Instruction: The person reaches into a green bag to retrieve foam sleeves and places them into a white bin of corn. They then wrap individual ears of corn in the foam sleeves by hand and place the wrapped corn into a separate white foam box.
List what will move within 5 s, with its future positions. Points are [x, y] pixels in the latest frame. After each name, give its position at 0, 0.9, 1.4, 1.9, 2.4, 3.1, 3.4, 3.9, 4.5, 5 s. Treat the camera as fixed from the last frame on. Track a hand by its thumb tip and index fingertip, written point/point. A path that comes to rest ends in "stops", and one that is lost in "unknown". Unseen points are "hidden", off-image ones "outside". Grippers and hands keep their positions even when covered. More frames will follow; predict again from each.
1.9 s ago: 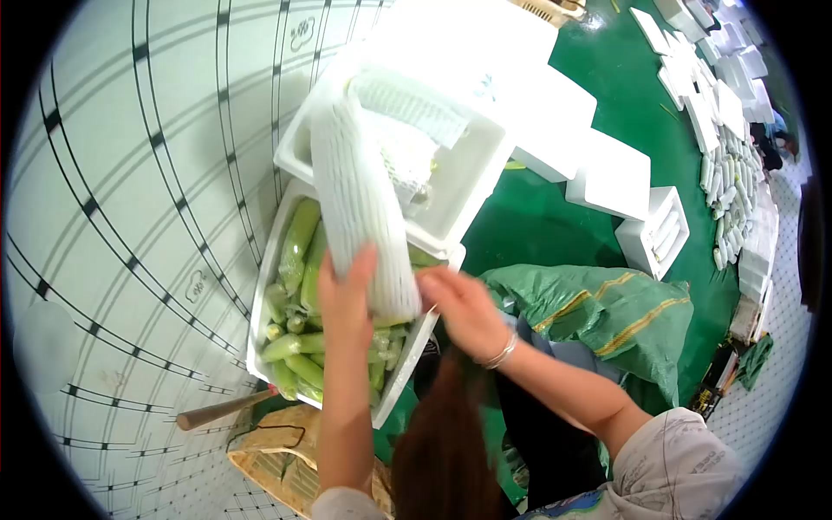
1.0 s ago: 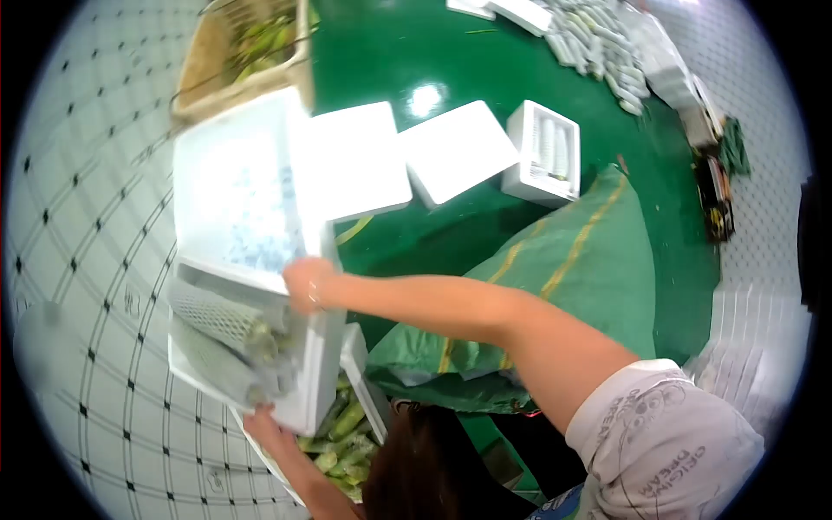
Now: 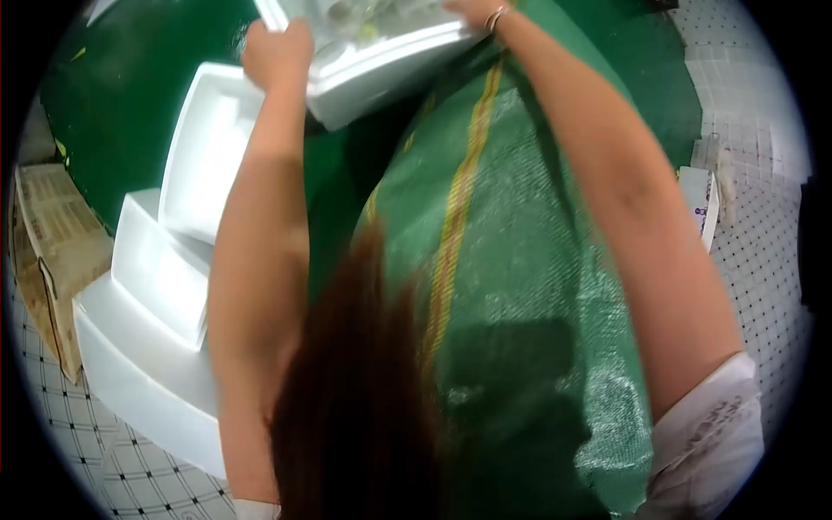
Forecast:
small white foam box: [377, 45] [287, 90] stops
small white foam box: [162, 266] [162, 266] [162, 266] [191, 286] [264, 351] [277, 343] stops
green woven bag: [507, 286] [494, 334] [455, 328] [542, 222] [411, 374] [408, 411] stops
white foam net sleeve: hidden hidden hidden hidden [368, 514] outside [393, 519] [441, 516] outside outside
left hand: [297, 19]/[280, 26] [392, 489]/[384, 484] [358, 489]/[353, 486] [229, 330]/[227, 322] [333, 420]/[321, 416] outside/[409, 518] outside outside outside outside
right hand: [433, 9]/[450, 3] [372, 444]/[362, 418] [417, 431]/[374, 399] [478, 384]/[448, 361] [415, 503]/[366, 499] outside/[401, 517] [401, 518]/[401, 514] outside outside outside

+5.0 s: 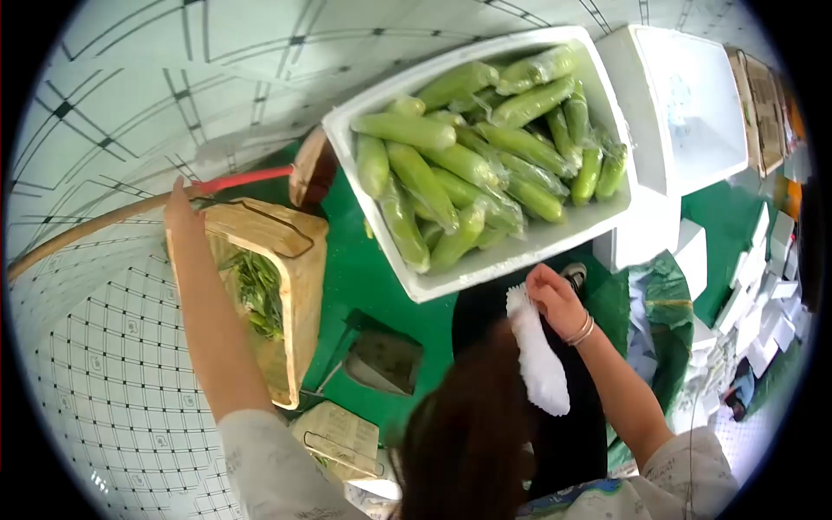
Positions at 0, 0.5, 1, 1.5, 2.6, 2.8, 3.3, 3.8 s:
white foam net sleeve: [537, 351] [536, 207] [475, 258] [484, 286] [570, 164] stops
plastic-wrapped green corn ear: [501, 218] [501, 218] [503, 228] [486, 247] [571, 166] stops
bunch of white foam sleeves: [640, 331] [640, 331] [640, 331] [640, 331] [640, 331] [626, 337] [598, 347] [598, 376]
left hand: [186, 174]/[189, 189] [477, 222]/[476, 217] [456, 223]/[447, 222] [441, 237]/[440, 235] [531, 187]/[524, 186] [584, 244]/[574, 235] [596, 342]/[588, 327] [614, 370]/[608, 342]
right hand: [529, 290]/[530, 291] [529, 220]/[517, 215] [485, 234]/[477, 237] [496, 236]/[483, 244] [648, 312]/[650, 307] [622, 330]/[647, 312] [612, 350]/[625, 337] [624, 373]/[632, 360]

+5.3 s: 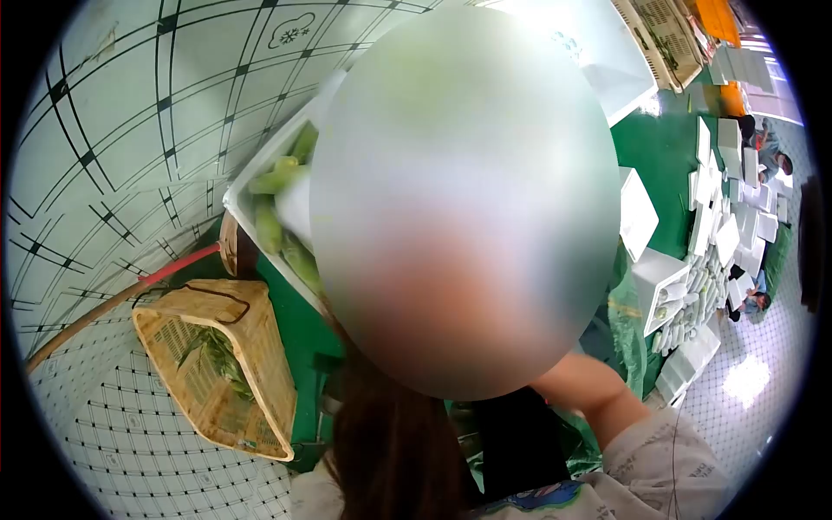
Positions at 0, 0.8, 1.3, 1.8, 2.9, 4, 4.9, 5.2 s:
green woven bag: [621, 331] [580, 311] [583, 299] stops
bunch of white foam sleeves: [429, 214] [329, 185] [340, 200] [318, 193] [334, 172] [334, 172] [313, 181] [317, 176]
white foam net sleeve: hidden [525, 324] [525, 324] [525, 324] [464, 309] [506, 312] [448, 292] [534, 343]
left hand: [363, 244]/[372, 225] [422, 310]/[412, 311] [437, 254]/[434, 250] [373, 242]/[370, 240] [309, 279]/[297, 282] [320, 281]/[309, 283] [388, 187]/[389, 178] [385, 197]/[386, 188]
right hand: [397, 293]/[393, 247] [493, 262]/[512, 251] [479, 236]/[502, 222] [437, 209]/[449, 185] [455, 308]/[457, 298] [524, 256]/[520, 245] [447, 260]/[450, 258] [491, 295]/[493, 290]

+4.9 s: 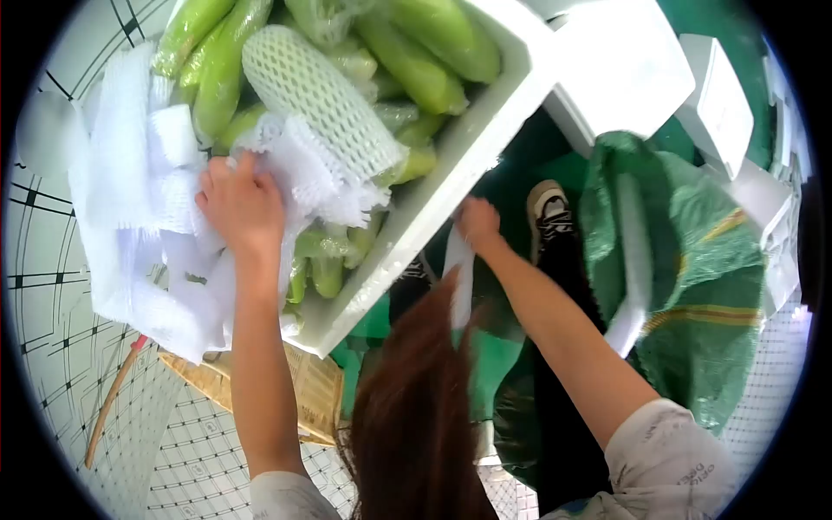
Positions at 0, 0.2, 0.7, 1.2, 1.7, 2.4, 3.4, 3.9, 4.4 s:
white foam net sleeve: [321, 104] [321, 104] [321, 104] [321, 104] [321, 104] [321, 104] [291, 89] [522, 87] [602, 51]
plastic-wrapped green corn ear: [324, 107] [324, 107] [324, 107] [324, 107] [324, 107] [324, 107] [291, 89] [522, 87] [602, 51]
white foam net sleeve: [459, 273] [547, 441] [390, 297] outside [436, 225] [433, 298] [596, 307] [643, 119] [655, 88]
plastic-wrapped green corn ear: [442, 32] [442, 32] [442, 32] [442, 32] [394, 62] [429, 265] [586, 290] [640, 122] [653, 88]
left hand: [256, 177]/[253, 161] [226, 216]/[224, 199] [209, 266]/[162, 170] outside [318, 125]/[395, 133] [371, 234]/[401, 244] [393, 80]/[319, 76] [656, 143]/[562, 64] [662, 102]/[661, 75]
right hand: [457, 216]/[461, 211] [466, 372]/[473, 361] [485, 45]/[519, 63] outside [360, 34]/[425, 96] [426, 224]/[446, 260] [615, 363]/[575, 250] [663, 86]/[655, 106] [664, 87]/[673, 83]

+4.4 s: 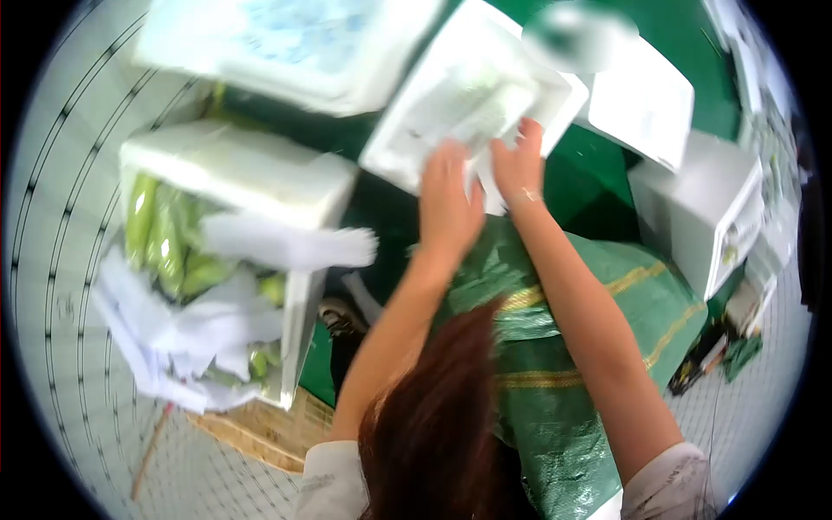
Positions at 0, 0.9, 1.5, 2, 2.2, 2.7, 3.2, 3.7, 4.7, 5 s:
white foam net sleeve: [497, 136] [476, 117] stops
plastic-wrapped green corn ear: [497, 136] [476, 117] stops
white foam net sleeve: [289, 243] [261, 395] [183, 180] [213, 184] [183, 231] [182, 368] [248, 286] [249, 260] [492, 112] [506, 139]
plastic-wrapped green corn ear: hidden [81, 326] [81, 326] [131, 250] [133, 311] [125, 375] [172, 311] [233, 281] [506, 91] [504, 140]
left hand: [469, 175]/[459, 145] [204, 352]/[200, 331] [147, 256]/[163, 245] [179, 200]/[190, 211] [167, 241]/[181, 235] [167, 366]/[176, 352] [190, 277]/[212, 292] [248, 264]/[254, 249] [416, 138]/[418, 144] [436, 151]/[425, 126]
right hand: [493, 141]/[515, 123] [225, 358]/[210, 331] [159, 234]/[159, 222] [187, 230]/[196, 228] [168, 274]/[183, 281] [165, 367]/[171, 364] [208, 249]/[221, 250] [242, 244]/[262, 246] [467, 129]/[494, 97] [501, 116]/[515, 127]

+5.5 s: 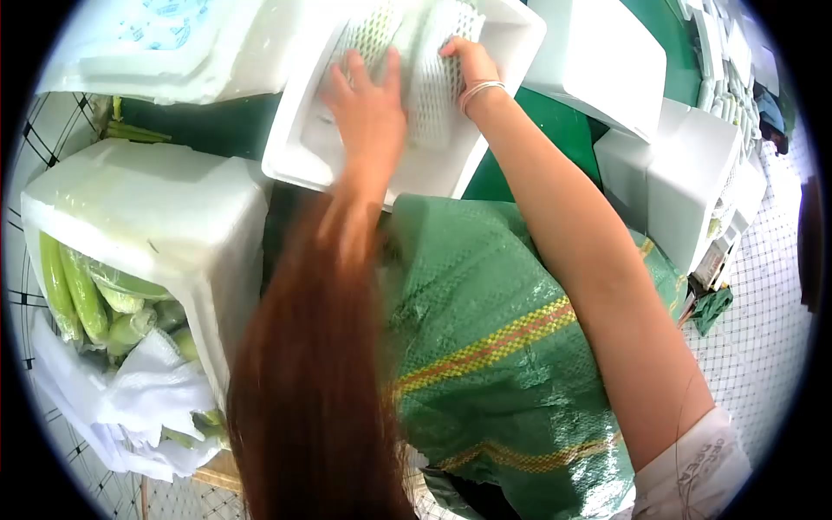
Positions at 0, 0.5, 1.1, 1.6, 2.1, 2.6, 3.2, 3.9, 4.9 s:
white foam net sleeve: [364, 45] [367, 63] hidden hidden hidden hidden hidden hidden hidden
plastic-wrapped green corn ear: [364, 45] [367, 63] hidden hidden hidden hidden hidden hidden hidden
white foam net sleeve: [439, 68] [438, 101] [438, 87] [438, 87] [438, 87] [438, 87] [438, 87] [438, 87] hidden
plastic-wrapped green corn ear: [439, 68] [437, 102] [438, 87] [438, 87] [438, 87] [438, 87] [438, 87] [438, 87] hidden
white foam net sleeve: hidden [263, 369] [268, 513] [123, 479] [105, 402] [96, 301] [106, 402] [103, 332] [383, 70]
plastic-wrapped green corn ear: [120, 266] [120, 266] [120, 266] [120, 266] [120, 266] [118, 262] [144, 366] [150, 327] [399, 71]
left hand: [391, 96]/[384, 44] [322, 309]/[289, 300] [318, 456]/[304, 433] [94, 433]/[83, 401] [86, 349]/[83, 342] [103, 284]/[104, 275] [124, 370]/[136, 356] [111, 342]/[119, 322] [266, 373]/[255, 357]
right hand: [440, 49]/[446, 50] [429, 83]/[441, 64] [266, 500]/[207, 478] [76, 404]/[83, 400] [70, 331]/[89, 333] [111, 294]/[112, 279] [90, 375]/[100, 367] [129, 335]/[141, 332] [465, 56]/[406, 21]

